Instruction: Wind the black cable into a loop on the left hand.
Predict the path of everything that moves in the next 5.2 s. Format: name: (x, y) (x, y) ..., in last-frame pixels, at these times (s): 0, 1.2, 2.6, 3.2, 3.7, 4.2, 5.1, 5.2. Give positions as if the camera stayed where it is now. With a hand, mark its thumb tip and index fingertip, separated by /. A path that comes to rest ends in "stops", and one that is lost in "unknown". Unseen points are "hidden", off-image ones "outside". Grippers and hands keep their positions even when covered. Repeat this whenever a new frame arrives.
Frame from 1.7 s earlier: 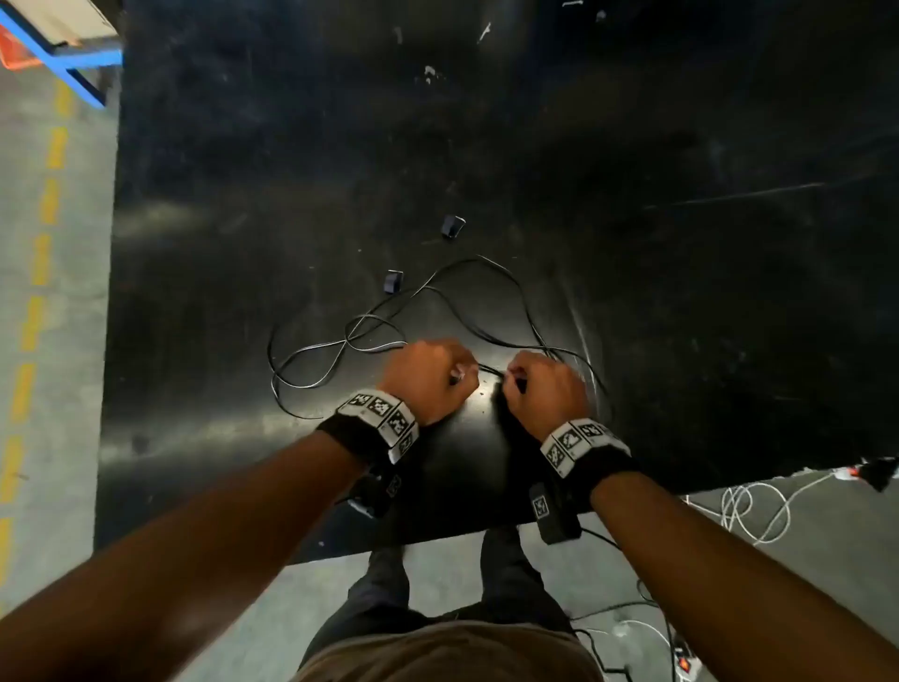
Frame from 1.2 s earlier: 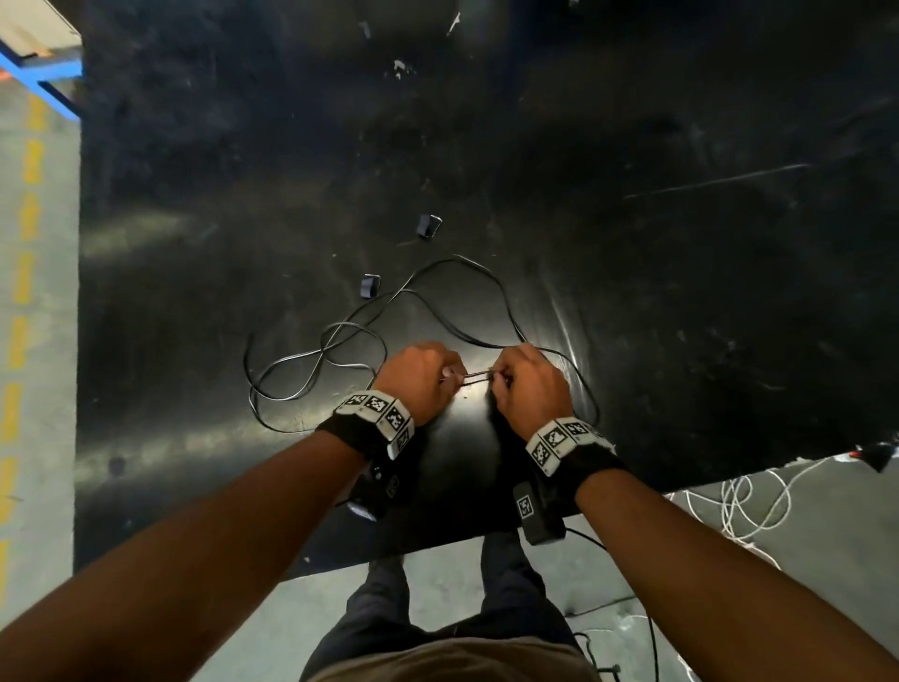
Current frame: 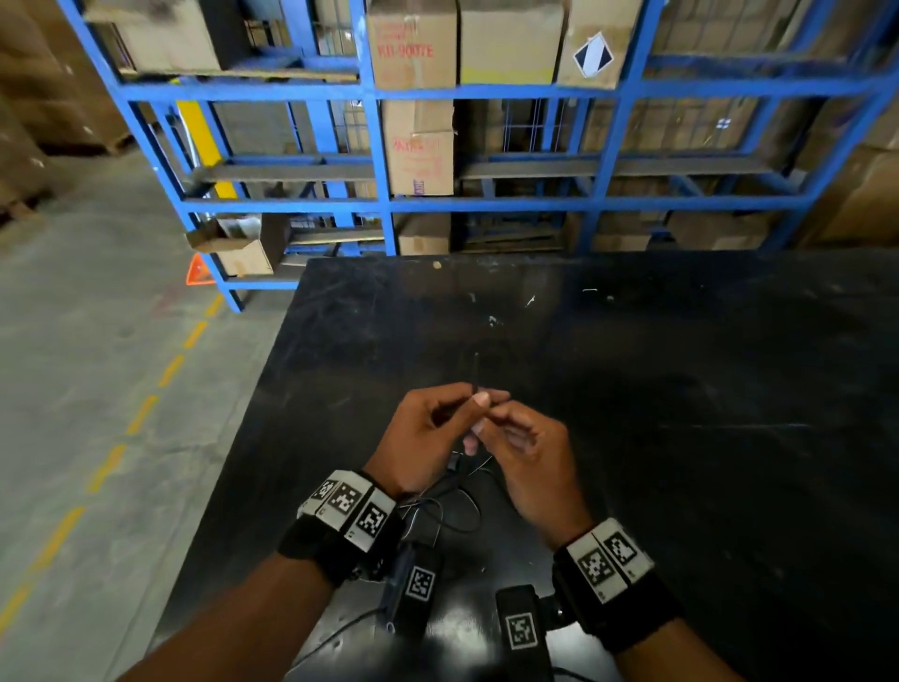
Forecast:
black cable: (457, 485) (458, 478) (463, 486) (450, 385) (452, 445) (343, 280) (445, 409) (435, 384)
left hand: (480, 395)/(501, 394) (414, 306)/(453, 292) (389, 286)/(428, 273) (371, 243)/(430, 221) (445, 370)/(485, 362) (284, 226)/(323, 199) (437, 360)/(468, 362) (418, 338)/(451, 330)
right hand: (480, 420)/(472, 426) (473, 401)/(460, 402) (486, 385)/(462, 379) (496, 417)/(481, 433) (465, 315)/(467, 324) (481, 421)/(468, 400) (449, 343)/(447, 331) (447, 355)/(444, 338)

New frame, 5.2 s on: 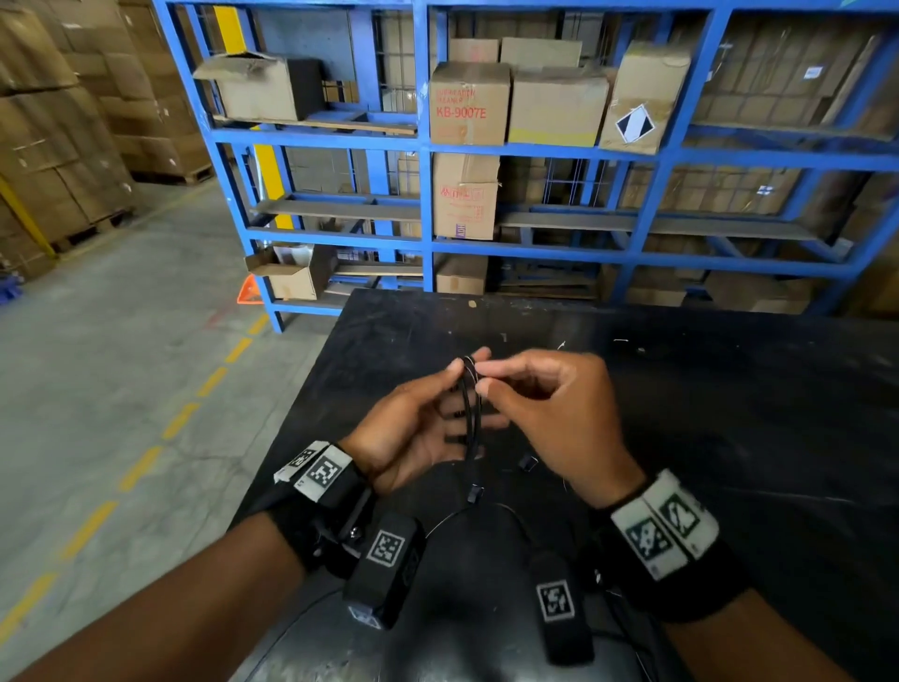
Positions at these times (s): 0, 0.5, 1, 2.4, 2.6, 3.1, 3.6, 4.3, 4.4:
black cable: (472, 408) (414, 321) (474, 434) (469, 432) (469, 432) (434, 367) (454, 418) (443, 423) (440, 410)
left hand: (461, 365)/(489, 362) (378, 280)/(417, 259) (475, 398)/(511, 400) (459, 393)/(500, 393) (467, 411)/(488, 414) (407, 334)/(436, 320) (444, 369)/(489, 372) (440, 396)/(462, 405) (432, 383)/(457, 389)
right hand: (486, 382)/(485, 366) (520, 466)/(510, 455) (507, 379)/(504, 372) (492, 381)/(493, 372) (481, 380)/(482, 372) (470, 418)/(461, 401) (511, 429)/(507, 427) (484, 386)/(480, 378) (486, 398)/(479, 385)

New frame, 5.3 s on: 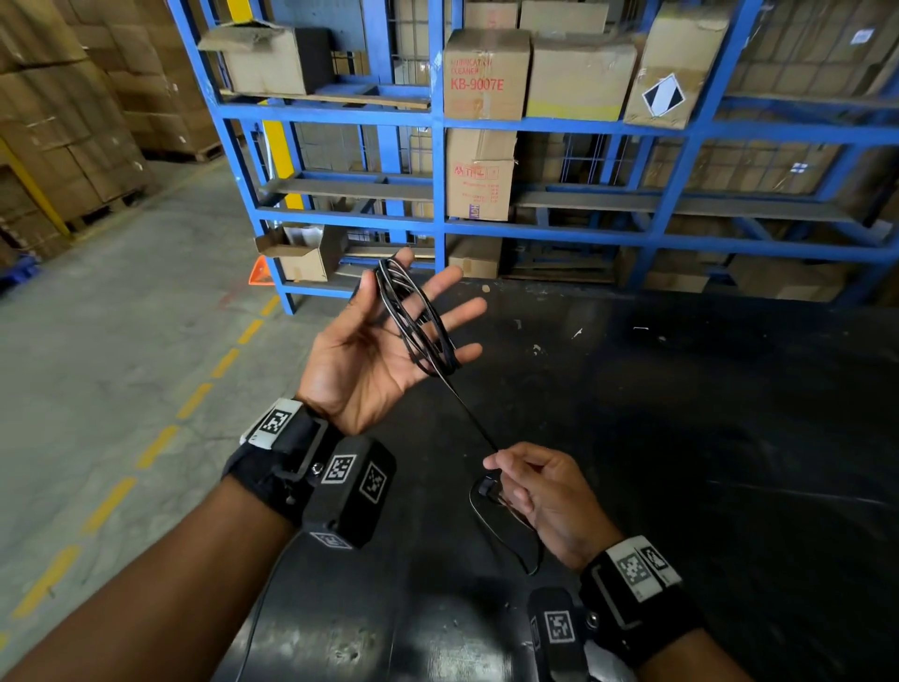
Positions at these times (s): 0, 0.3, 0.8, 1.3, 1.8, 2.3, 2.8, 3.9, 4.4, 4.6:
black cable: (417, 319) (461, 414) (477, 433) (435, 341) (460, 370) (478, 437) (412, 331) (446, 396) (441, 369) (437, 375)
left hand: (386, 281)/(429, 260) (448, 362)/(497, 362) (484, 401)/(491, 434) (400, 309)/(434, 292) (436, 323)/(484, 311) (459, 402)/(495, 404) (372, 305)/(417, 283) (424, 365)/(457, 355) (400, 344)/(438, 321) (394, 350)/(431, 325)
right hand: (496, 456)/(487, 464) (513, 431)/(507, 427) (499, 377)/(495, 375) (504, 413)/(494, 400) (506, 420)/(502, 426) (487, 359)/(487, 352) (490, 445)/(486, 437) (473, 389)/(469, 380) (486, 424)/(488, 427) (485, 419)/(505, 414)

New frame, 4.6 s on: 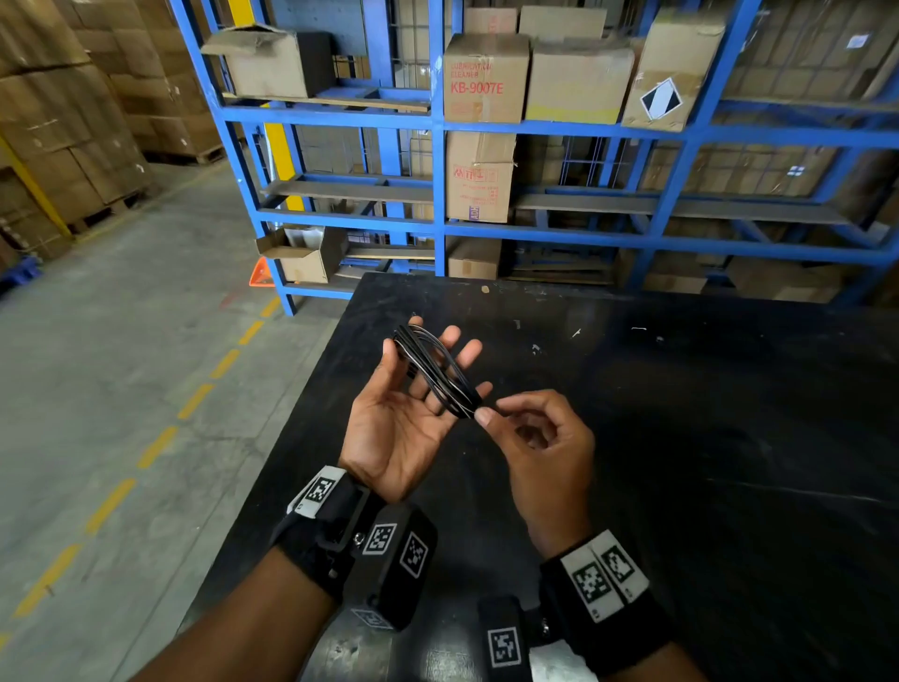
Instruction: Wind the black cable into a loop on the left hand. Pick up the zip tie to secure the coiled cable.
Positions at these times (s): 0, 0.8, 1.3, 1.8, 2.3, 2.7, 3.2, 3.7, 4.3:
black cable: (437, 370) (451, 383) (485, 444) (491, 451) (495, 470) (496, 480) (482, 540) (490, 539) (504, 532)
small black cable tie: (560, 562) (560, 562) (560, 562) (560, 562) (560, 562) (560, 562) (566, 558) (561, 558) (550, 515)
left hand: (395, 345)/(431, 322) (411, 368)/(448, 357) (507, 458)/(518, 405) (482, 415)/(484, 418) (485, 420)/(499, 422) (488, 441)/(496, 443) (477, 503)/(483, 505) (480, 503)/(489, 504) (502, 491)/(504, 497)
right hand: (484, 412)/(503, 408) (467, 421)/(484, 421) (498, 461)/(514, 459) (513, 433)/(516, 398) (515, 442)/(518, 422) (551, 446)/(552, 427) (574, 574)/(571, 551) (572, 556)/(577, 557) (559, 525)/(564, 525)

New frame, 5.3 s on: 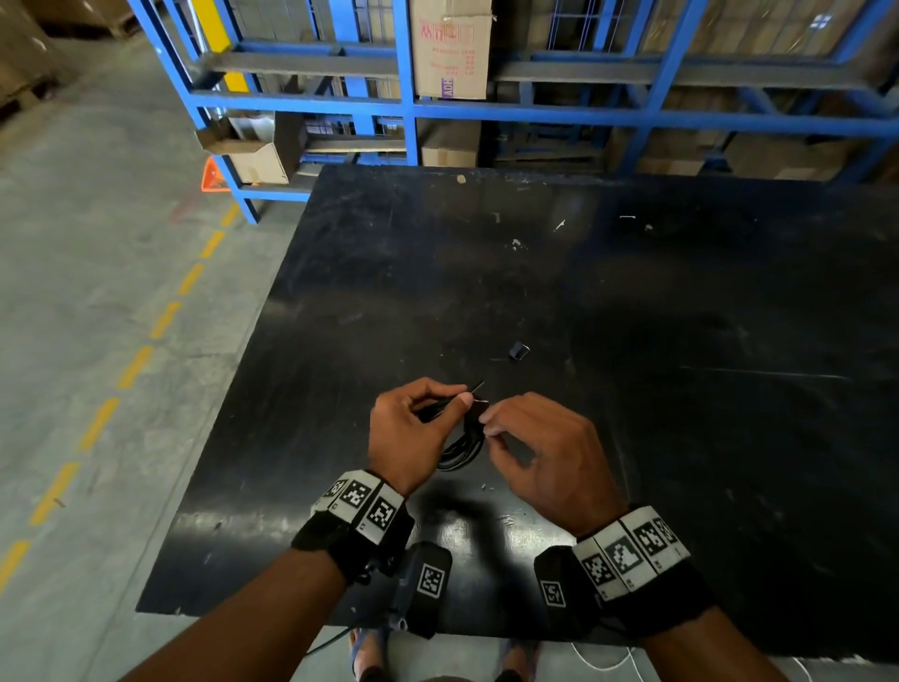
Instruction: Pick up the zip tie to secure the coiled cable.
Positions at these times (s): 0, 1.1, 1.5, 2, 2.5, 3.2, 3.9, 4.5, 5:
black cable: (455, 433) (449, 369) (455, 383) (469, 376) (471, 383) (466, 402) (471, 412) (473, 380) (481, 415)
small black cable tie: (478, 415) (479, 378) (467, 339) (481, 330) (488, 338) (489, 356) (511, 371) (526, 389) (502, 453)
left hand: (464, 397)/(463, 393) (445, 348)/(443, 344) (477, 368)/(473, 364) (470, 360)/(455, 340) (468, 357)/(471, 351) (469, 369)/(472, 363) (481, 385)/(484, 368) (437, 356)/(449, 376) (484, 390)/(480, 414)
right hand: (494, 433)/(490, 433) (482, 396)/(482, 389) (476, 368)/(473, 360) (484, 368)/(486, 354) (491, 373)/(499, 370) (498, 378)/(503, 370) (508, 390)/(521, 363) (520, 398)/(528, 386) (496, 392)/(492, 367)

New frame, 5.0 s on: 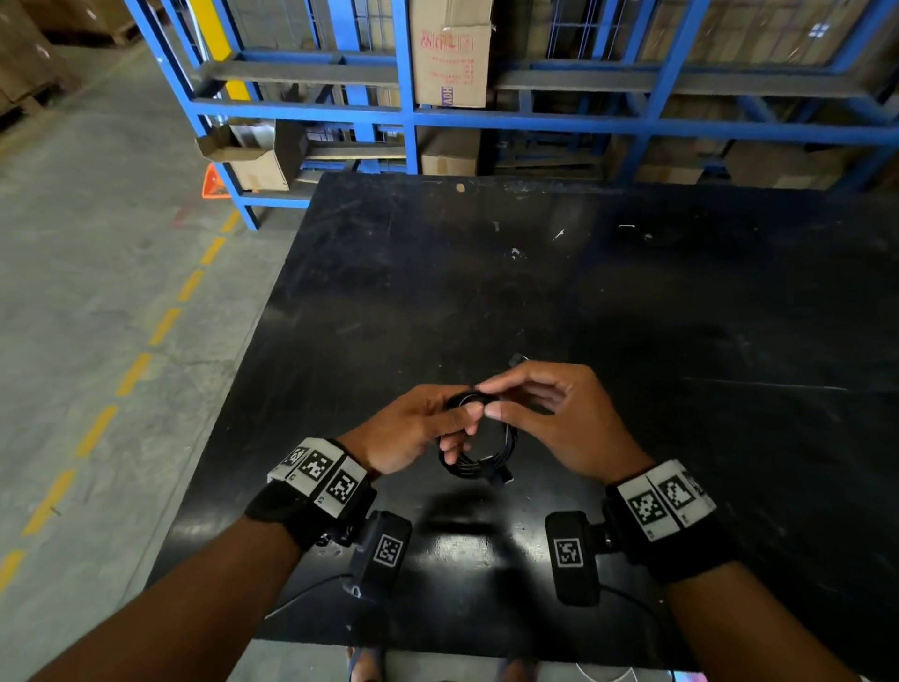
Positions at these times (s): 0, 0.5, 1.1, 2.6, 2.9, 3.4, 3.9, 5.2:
black cable: (478, 435) (461, 417) (442, 411) (446, 404) (455, 395) (468, 398) (461, 405) (474, 400)
small black cable tie: (499, 475) (451, 462) (444, 447) (445, 453) (455, 446) (454, 444) (453, 442) (418, 406)
small black cable tie: (517, 360) (517, 360) (518, 359) (463, 400) (457, 388) (470, 355) (475, 360) (533, 403)
left hand: (481, 409)/(477, 433) (470, 390)/(475, 377) (441, 390)/(445, 379) (441, 372)/(437, 374) (441, 361)/(438, 370) (460, 357)/(473, 371) (458, 370)/(460, 375) (422, 411)/(428, 393)
right hand: (493, 411)/(489, 385) (491, 406)/(497, 391) (517, 371)/(524, 369) (465, 415)/(462, 398) (466, 410)/(462, 391) (482, 405)/(480, 387) (488, 393)/(485, 375) (527, 410)/(530, 385)

